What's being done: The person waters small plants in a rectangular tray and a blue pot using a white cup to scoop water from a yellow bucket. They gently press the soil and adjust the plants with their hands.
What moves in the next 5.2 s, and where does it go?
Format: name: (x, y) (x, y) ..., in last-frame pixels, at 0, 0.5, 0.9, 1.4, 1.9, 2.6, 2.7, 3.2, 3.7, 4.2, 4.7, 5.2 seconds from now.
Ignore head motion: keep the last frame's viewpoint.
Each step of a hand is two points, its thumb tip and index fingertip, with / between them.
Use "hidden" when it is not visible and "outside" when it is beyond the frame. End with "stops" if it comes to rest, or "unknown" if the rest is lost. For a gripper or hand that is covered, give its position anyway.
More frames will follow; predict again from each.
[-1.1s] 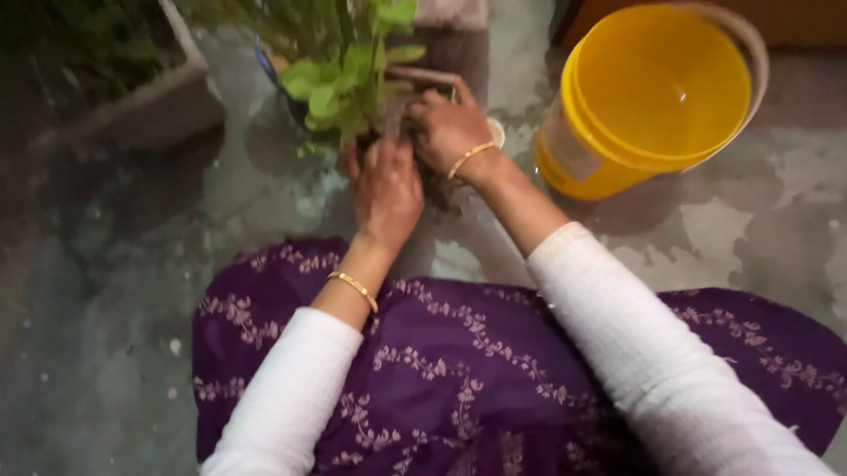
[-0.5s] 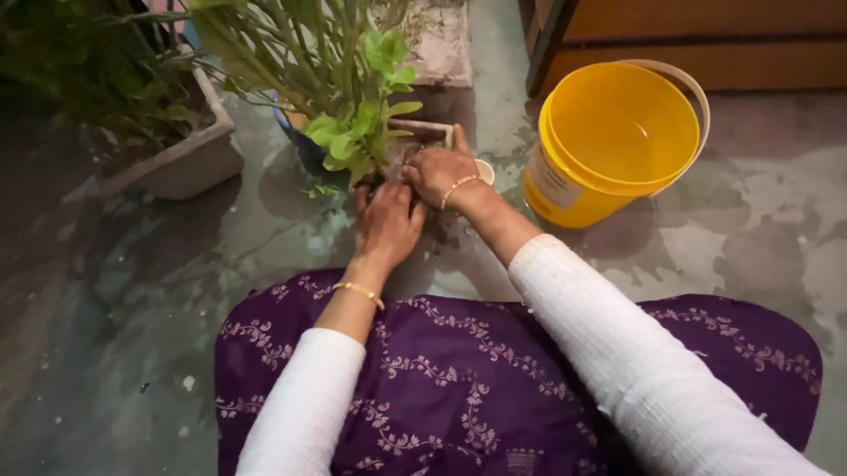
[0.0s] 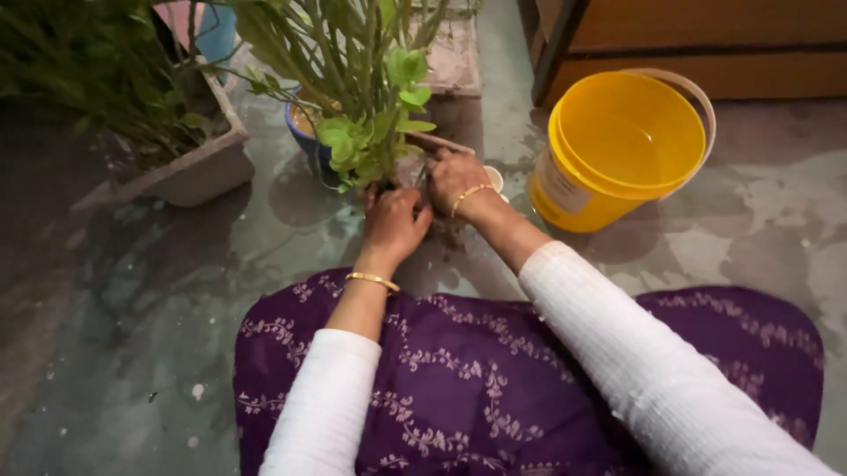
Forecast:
small rectangular planter with leafy plant: (414, 178) (423, 163) (423, 165) (427, 171) (421, 171) stops
left hand: (427, 211)/(417, 206) (438, 219)/(430, 198) (446, 216)/(433, 189) (444, 225)/(427, 182) (444, 223)/(418, 174) (449, 222)/(422, 188) (450, 222)/(424, 189) (452, 221)/(429, 190) (451, 220)/(429, 189) (427, 219)/(408, 204) (425, 218)/(397, 192) (426, 212)/(400, 193)
right hand: (428, 186)/(431, 172) (427, 171)/(429, 163) (431, 179)/(430, 164) (433, 185)/(431, 172) (433, 185)/(432, 174) (429, 176)/(412, 169) (438, 171)/(426, 169) (444, 165)/(440, 161) (451, 183)/(439, 170) (425, 186)/(425, 179) (423, 191)/(426, 197) (447, 179)/(440, 170)

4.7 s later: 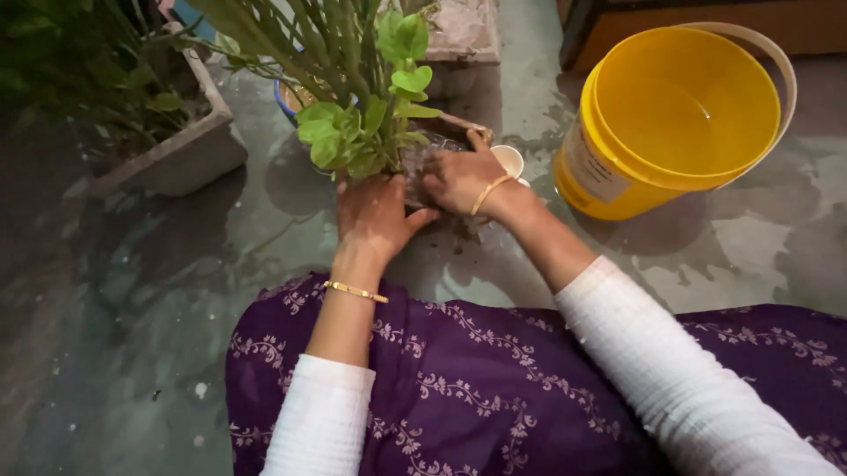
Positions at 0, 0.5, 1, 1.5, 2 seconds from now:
right hand: (428, 187)/(432, 193) (456, 171)/(448, 159) (433, 189)/(435, 178) (426, 175)/(429, 166) (423, 199)/(421, 193)

